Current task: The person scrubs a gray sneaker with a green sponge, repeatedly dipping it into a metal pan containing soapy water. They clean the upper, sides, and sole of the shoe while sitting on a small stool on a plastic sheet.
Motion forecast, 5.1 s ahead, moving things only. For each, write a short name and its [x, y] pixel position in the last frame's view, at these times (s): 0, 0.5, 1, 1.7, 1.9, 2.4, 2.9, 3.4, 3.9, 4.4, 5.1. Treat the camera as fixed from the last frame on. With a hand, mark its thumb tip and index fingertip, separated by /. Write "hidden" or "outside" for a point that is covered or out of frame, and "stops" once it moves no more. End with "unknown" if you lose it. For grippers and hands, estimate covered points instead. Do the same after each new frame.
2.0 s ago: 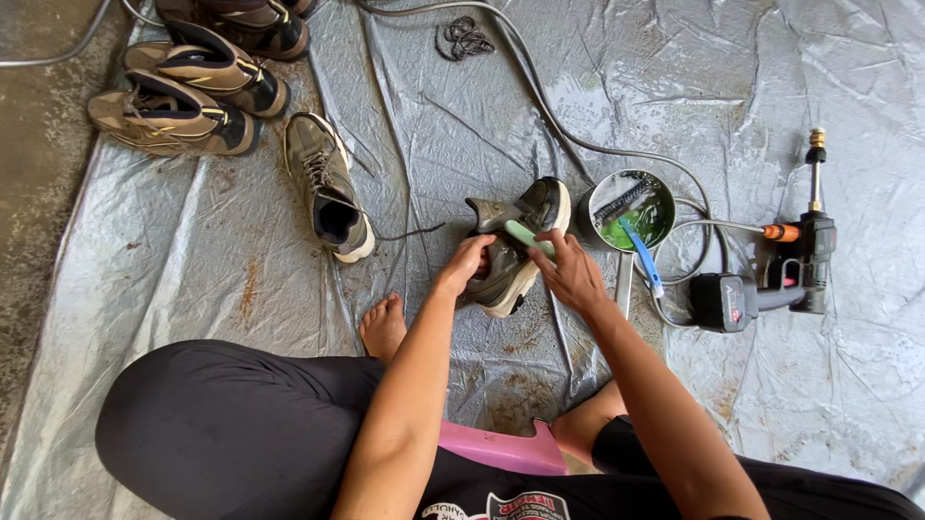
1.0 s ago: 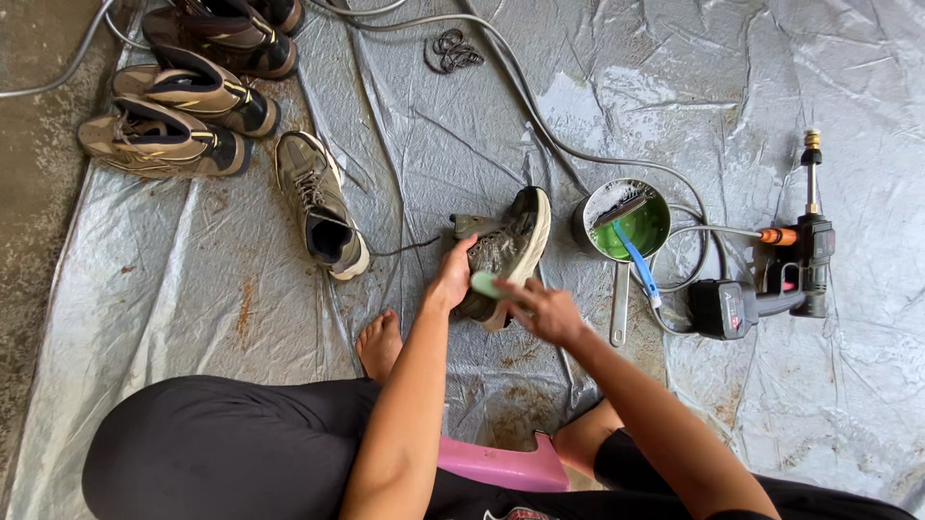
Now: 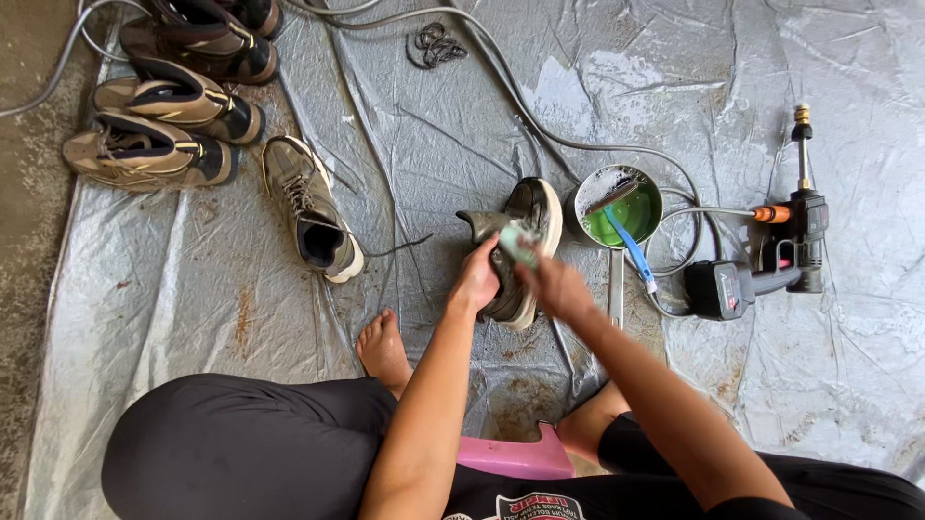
gray sneaker with white sole, unlaced: [519, 253] [506, 259] [518, 255] [514, 238] [491, 229] [490, 249] [501, 245] [498, 256] [508, 254] [500, 250] [493, 239]
light green scrubbing brush: [517, 244] [509, 260] [544, 223] [537, 225] [491, 236] [529, 219] [536, 225] [523, 245] [542, 252] [494, 244] [498, 232]
left hand: [499, 232]/[511, 234] [475, 238]/[490, 239] [500, 232]/[509, 240] [502, 268]/[479, 265] [483, 245]/[457, 258] [483, 249]/[440, 243] [490, 246]/[456, 246] [472, 280]/[458, 271] [497, 291]/[499, 277] [493, 276]/[496, 265] [465, 235]/[463, 231]
right hand: [516, 276]/[524, 251] [517, 278]/[513, 259] [543, 240]/[544, 221] [534, 245]/[535, 227] [494, 255]/[492, 236] [524, 232]/[527, 217] [532, 245]/[534, 227] [522, 264]/[523, 246] [536, 267]/[540, 251] [505, 247]/[495, 240] [500, 255]/[501, 232]

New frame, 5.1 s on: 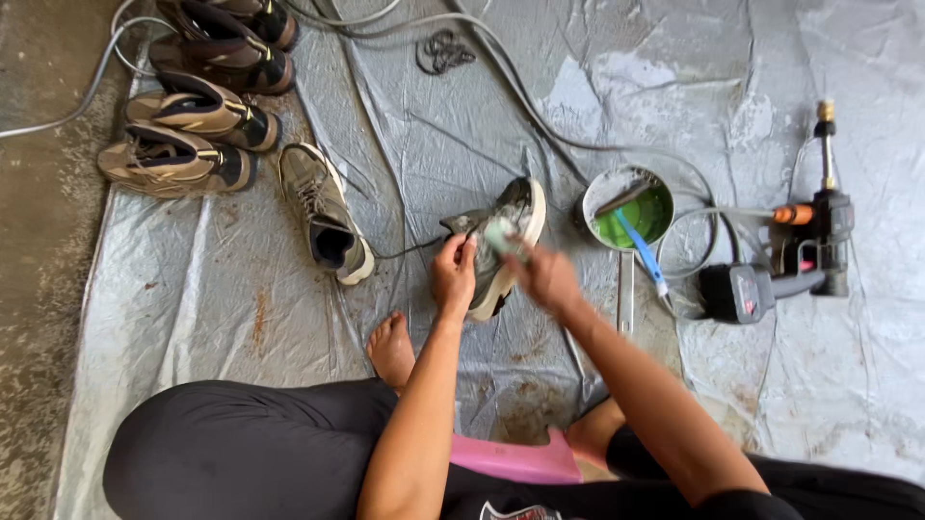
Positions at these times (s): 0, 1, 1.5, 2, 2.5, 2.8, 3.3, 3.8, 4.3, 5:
gray sneaker with white sole, unlaced: [500, 246] [497, 248] [494, 249] [501, 253] [501, 252] [497, 249] [494, 253] [499, 246] [504, 254] [515, 259]
light green scrubbing brush: [503, 238] [527, 220] [497, 279] [500, 262] [527, 217] [492, 258] [505, 224] [478, 265] [523, 232] [521, 261]
left hand: [472, 241]/[470, 237] [462, 242]/[465, 243] [460, 247]/[464, 247] [464, 252]/[472, 255] [467, 251]/[476, 258] [458, 256]/[468, 262] [465, 255]/[479, 265] [465, 263]/[479, 265] [471, 258]/[483, 268] [478, 255]/[488, 267]
right hand: [505, 262]/[507, 239] [520, 239]/[523, 219] [496, 296]/[498, 277] [512, 285]/[513, 270] [521, 232]/[522, 214] [487, 279]/[494, 259] [497, 240]/[498, 223] [478, 287]/[476, 270] [523, 251]/[529, 233] [527, 286]/[529, 263]

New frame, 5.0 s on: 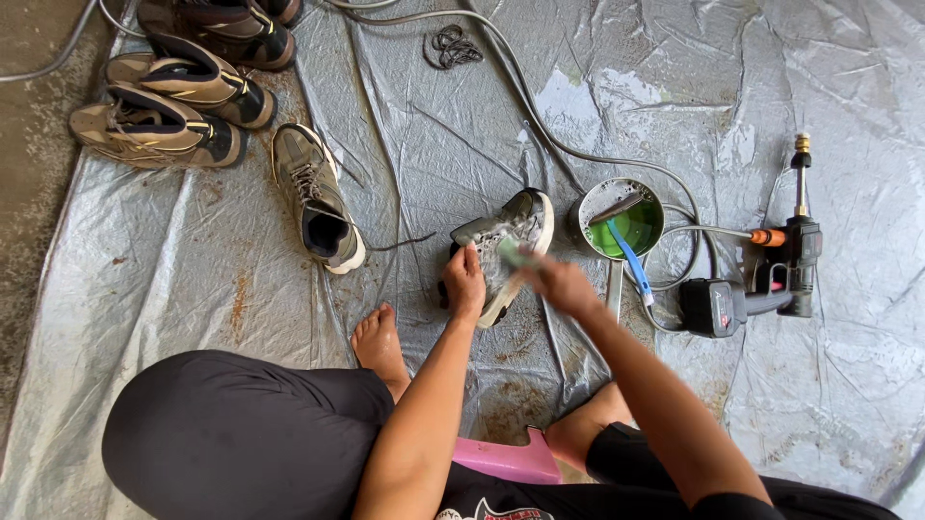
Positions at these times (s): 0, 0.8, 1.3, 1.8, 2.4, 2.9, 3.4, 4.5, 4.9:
light green scrubbing brush: [515, 256] [511, 250] [555, 210] [525, 225] [505, 267] [544, 224] [532, 220] [527, 223] [514, 249]
right hand: [520, 280]/[522, 258] [515, 277]/[516, 257] [540, 227]/[545, 211] [518, 245]/[522, 223] [506, 292]/[509, 271] [532, 242]/[538, 227] [521, 238]/[527, 219] [523, 248]/[534, 223] [513, 267]/[518, 241]

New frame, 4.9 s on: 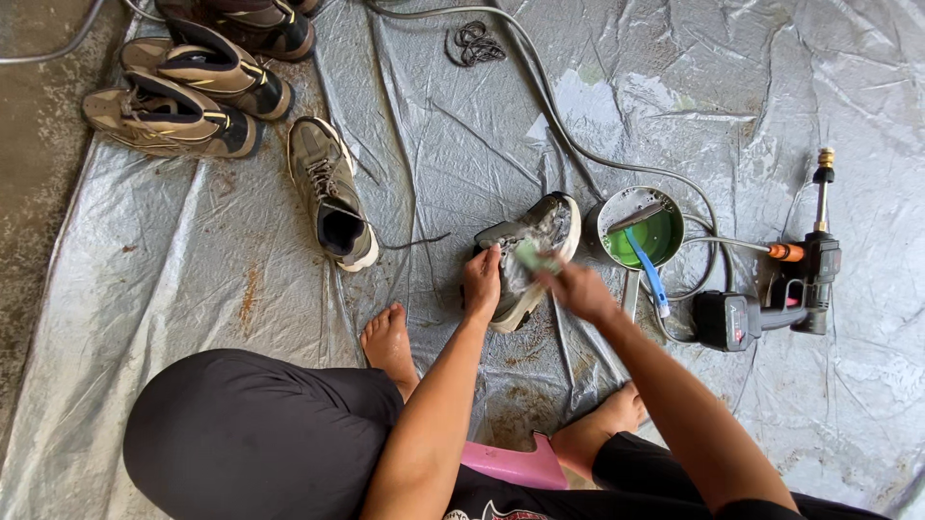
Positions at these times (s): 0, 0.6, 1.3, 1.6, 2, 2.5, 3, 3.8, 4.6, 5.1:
gray sneaker with white sole, unlaced: [528, 259] [529, 260] [520, 259] [526, 258] [527, 258] [530, 261] [534, 262] [537, 263] [523, 240] [522, 222]
light green scrubbing brush: [535, 259] [544, 231] [562, 232] [518, 291] [520, 293] [544, 256] [571, 235] [573, 225] [641, 244] [646, 247]
left hand: [494, 251]/[502, 267] [494, 248]/[501, 264] [485, 249]/[495, 262] [487, 251]/[496, 264] [490, 252]/[496, 265] [493, 252]/[502, 266] [502, 254]/[509, 268] [506, 255]/[512, 269] [510, 278]/[499, 272] [538, 301]/[484, 243]
right hand: [533, 277]/[539, 251] [530, 252]/[541, 236] [554, 252]/[565, 224] [521, 314]/[519, 294] [520, 311]/[518, 292] [557, 277]/[553, 264] [561, 254]/[567, 230] [563, 241]/[570, 224] [631, 255]/[639, 247] [640, 256]/[645, 248]

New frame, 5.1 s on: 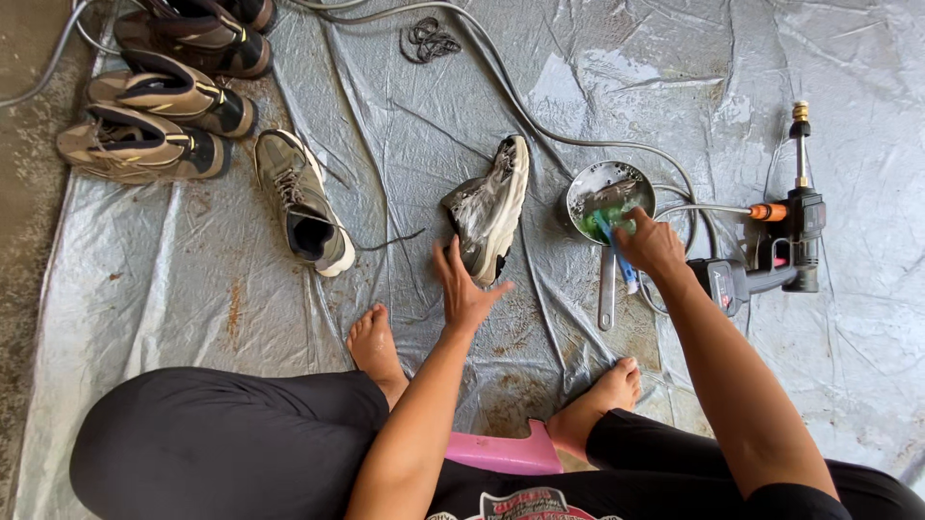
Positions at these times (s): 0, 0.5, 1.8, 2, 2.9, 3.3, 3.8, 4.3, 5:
gray sneaker with white sole, unlaced: [488, 211] [489, 214] [500, 215] [503, 207] [498, 235] [489, 236] [490, 244] [491, 237] [494, 236]
light green scrubbing brush: [619, 222] [621, 219] [503, 216] [463, 249] [489, 239] [479, 239] [528, 222] [502, 231] [523, 209]
left hand: [514, 288]/[453, 236] [495, 278]/[438, 222] [502, 275]/[457, 216] [491, 260]/[453, 215] [494, 298]/[452, 228] [483, 299]/[443, 231] [482, 301]/[446, 227] [488, 295]/[446, 229] [493, 299]/[453, 231]
right hand: [613, 232]/[618, 224] [608, 232]/[617, 222] [504, 236]/[509, 222] [475, 277]/[478, 253] [488, 268]/[499, 241] [482, 265]/[489, 245] [522, 234]/[527, 223] [493, 254]/[497, 237] [508, 224]/[516, 210]

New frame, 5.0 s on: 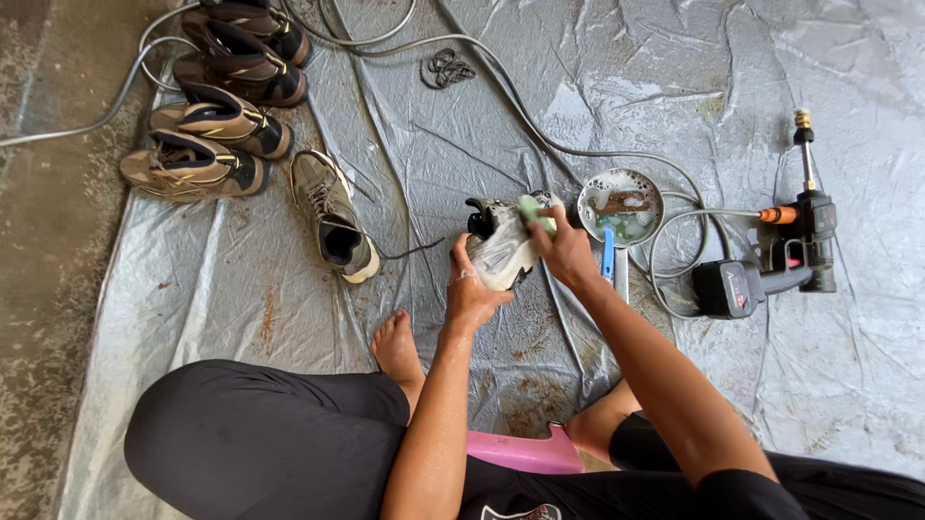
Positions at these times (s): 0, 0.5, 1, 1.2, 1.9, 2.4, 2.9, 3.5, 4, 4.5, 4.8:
gray sneaker with white sole, unlaced: [509, 241] [514, 229] [518, 226] [516, 231] [516, 234] [522, 230] [523, 223] [520, 229] [528, 232] [519, 225] [520, 233]
light green scrubbing brush: [536, 215] [507, 239] [490, 247] [527, 215] [544, 206] [529, 225] [506, 228] [533, 218] [560, 203] [504, 232] [548, 205]
left hand: [509, 299]/[471, 237] [511, 291]/[473, 233] [519, 285]/[475, 236] [513, 291]/[471, 238] [518, 292]/[473, 240] [515, 292]/[475, 242] [521, 291]/[479, 241] [522, 294]/[479, 249] [528, 295]/[485, 247] [520, 289]/[477, 247] [523, 290]/[478, 244]
right hand: [522, 229]/[529, 216] [503, 268]/[514, 248] [498, 270]/[514, 267] [526, 236]/[533, 220] [536, 221]/[542, 208] [533, 253]/[538, 227] [509, 255]/[515, 231] [523, 231]/[537, 229] [555, 219]/[561, 209] [505, 254]/[512, 230] [535, 221]/[543, 210]

